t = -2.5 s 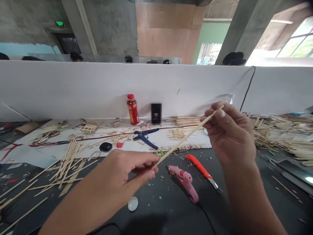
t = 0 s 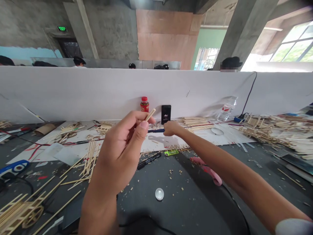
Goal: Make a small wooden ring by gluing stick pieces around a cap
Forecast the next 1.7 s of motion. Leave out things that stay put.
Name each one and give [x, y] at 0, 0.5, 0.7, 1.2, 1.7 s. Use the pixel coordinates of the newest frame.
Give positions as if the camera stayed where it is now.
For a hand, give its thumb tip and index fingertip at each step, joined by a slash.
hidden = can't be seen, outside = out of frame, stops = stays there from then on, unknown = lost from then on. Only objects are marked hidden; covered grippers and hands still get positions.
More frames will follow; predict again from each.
thin wooden stick: [149, 117] [179, 127] [186, 129] [182, 141] [182, 142]
blue cutting pliers: [156, 131] [196, 139] [201, 139] [199, 147] [199, 144]
left hand: [147, 121]/[154, 122] [182, 128]/[184, 130] [188, 131]/[191, 133] [193, 137]/[191, 147] [191, 137]/[189, 149]
right hand: [161, 132]/[162, 128] [195, 155]/[199, 157] [198, 154]/[200, 154] [201, 160]/[203, 159] [200, 157]/[210, 163]

